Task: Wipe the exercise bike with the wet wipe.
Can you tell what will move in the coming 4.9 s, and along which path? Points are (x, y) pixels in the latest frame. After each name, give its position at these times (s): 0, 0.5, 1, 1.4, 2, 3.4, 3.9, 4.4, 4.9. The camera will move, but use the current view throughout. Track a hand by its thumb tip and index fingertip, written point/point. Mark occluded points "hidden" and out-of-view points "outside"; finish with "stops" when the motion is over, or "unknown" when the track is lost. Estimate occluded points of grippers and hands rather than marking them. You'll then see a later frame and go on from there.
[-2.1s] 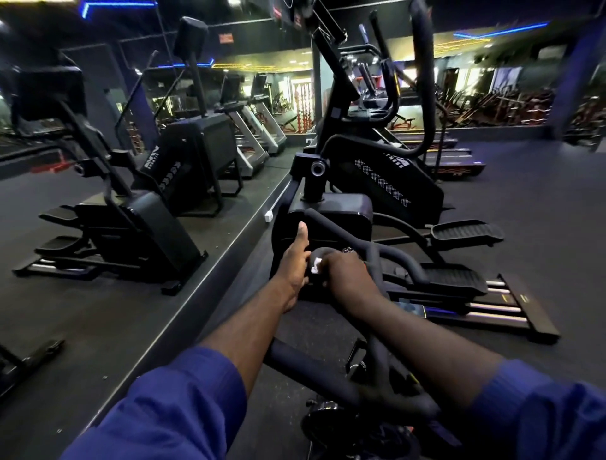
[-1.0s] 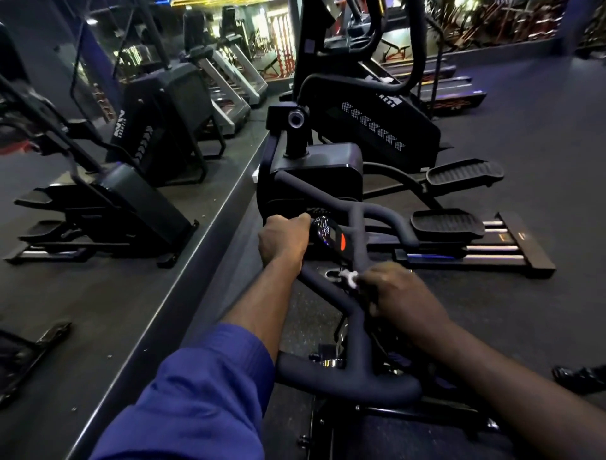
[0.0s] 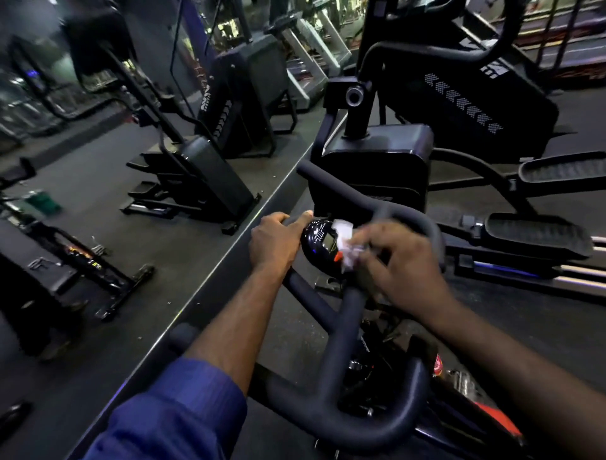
white wet wipe: (345, 242) (311, 233) (311, 218) (328, 214) (339, 237) (351, 265) (326, 221) (328, 237) (325, 229)
left hand: (311, 205)/(295, 220) (307, 208)/(296, 228) (308, 209)/(297, 231) (307, 208)/(298, 230) (308, 208)/(298, 230) (306, 207)/(295, 230) (306, 196)/(294, 223) (305, 203)/(293, 211) (306, 214)/(287, 206)
right hand: (356, 248)/(346, 238) (335, 240)/(316, 236) (330, 223)/(323, 216) (338, 229)/(336, 220) (341, 252)/(344, 224) (354, 269)/(352, 262) (337, 235)/(337, 220) (340, 253)/(340, 220) (334, 241)/(343, 205)

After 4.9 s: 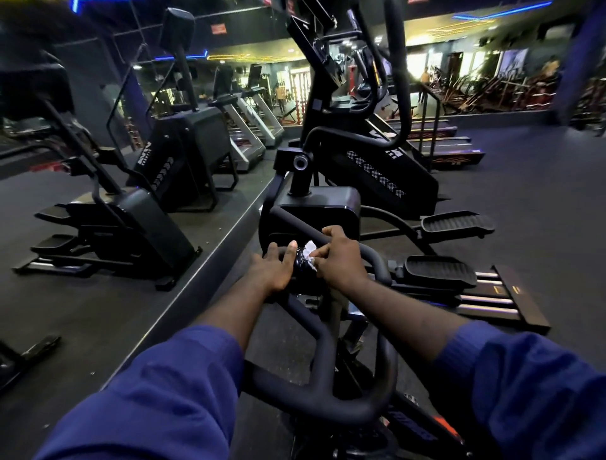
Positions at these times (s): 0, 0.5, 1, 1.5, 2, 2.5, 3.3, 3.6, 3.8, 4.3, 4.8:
white wet wipe: (309, 253) (310, 263) (321, 262) (331, 277) (333, 456) hidden hidden hidden hidden hidden hidden
left hand: (294, 242)/(272, 240) (299, 242)/(278, 239) (289, 237)/(275, 242) (297, 265)/(278, 273) outside unknown
right hand: (316, 262)/(321, 235) (314, 264)/(311, 253) (320, 260)/(309, 255) (330, 278)/(327, 271) (347, 457)/(333, 451) unknown

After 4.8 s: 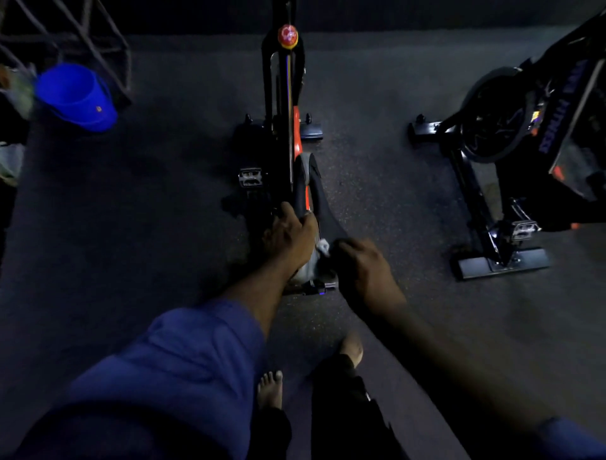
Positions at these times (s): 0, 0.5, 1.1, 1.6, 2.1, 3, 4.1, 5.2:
white wet wipe: (324, 248) (338, 249) (344, 228) hidden hidden (308, 159) (344, 221) hidden
left hand: (309, 214)/(290, 212) (308, 216)/(293, 216) (307, 215)/(290, 217) (305, 214)/(292, 217) (304, 214)/(287, 211) (310, 212)/(294, 219) (307, 208)/(287, 212) (258, 182)/(284, 205)
right hand: (336, 263)/(334, 264) (345, 280)/(329, 253) (344, 239)/(346, 222) (316, 199)/(324, 173) (308, 185)/(312, 152) (310, 166)/(311, 148) (347, 244)/(350, 222) (295, 191)/(290, 180)

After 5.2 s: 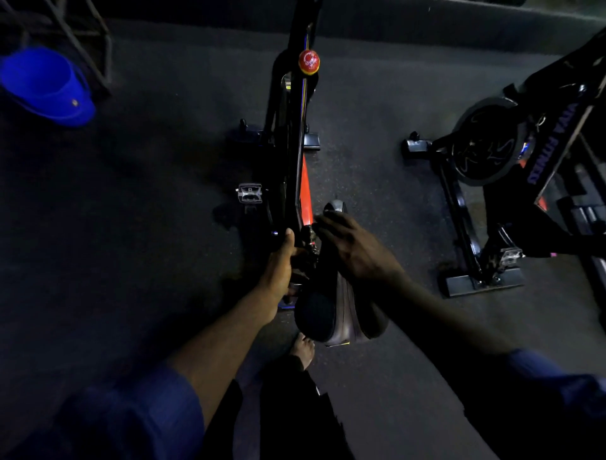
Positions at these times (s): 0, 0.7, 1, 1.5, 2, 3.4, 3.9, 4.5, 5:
white wet wipe: hidden (321, 267) (310, 285) (292, 314) (306, 325) (338, 228) (342, 244) (347, 263) (350, 279)
left hand: (289, 232)/(313, 255) (283, 232)/(310, 253) (278, 245)/(309, 270) (285, 250)/(311, 276) (295, 257)/(313, 288) (317, 271)/(302, 251) unknown
right hand: (329, 245)/(321, 228) (324, 306)/(308, 276) (322, 297)/(307, 271) (316, 354)/(296, 325) (317, 358)/(305, 334) (338, 243)/(340, 228) unknown

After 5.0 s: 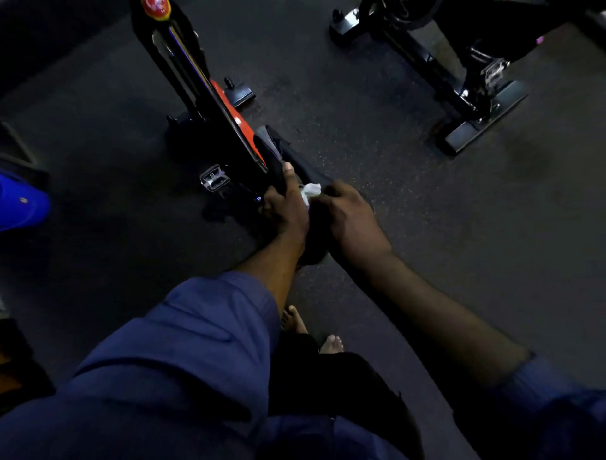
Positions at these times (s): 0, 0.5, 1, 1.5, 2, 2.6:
white wet wipe: (311, 193) (356, 245) (369, 229) (373, 205) (328, 177) (278, 137)
left hand: (283, 164)/(290, 187) (288, 165)/(275, 186) (314, 169)/(263, 171) (300, 171)/(261, 172) (301, 169)/(265, 175) (293, 177)/(264, 182)
right hand: (317, 218)/(314, 211) (357, 256)/(360, 248) (369, 233)/(363, 237) (367, 207)/(365, 200) (332, 178)/(329, 182) (283, 142)/(278, 144)

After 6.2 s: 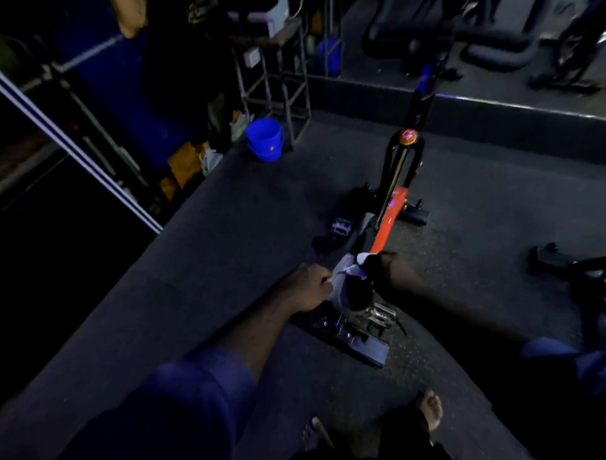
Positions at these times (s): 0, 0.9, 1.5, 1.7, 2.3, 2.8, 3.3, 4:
white wet wipe: (363, 259) outside outside (580, 35) (486, 29) (473, 41) (462, 52) (472, 57)
left hand: (329, 283)/(325, 287) (530, 152)/(534, 147) (575, 54)/(568, 55) (533, 32)/(532, 32) (433, 48)/(436, 41) (436, 42)/(442, 40) (453, 46)/(456, 52) (448, 64)/(461, 58)
right hand: (373, 259)/(372, 262) outside outside (574, 41)/(577, 33) (492, 38)/(483, 29) (456, 59)/(446, 60) (469, 43)/(465, 53) (479, 57)/(477, 63)

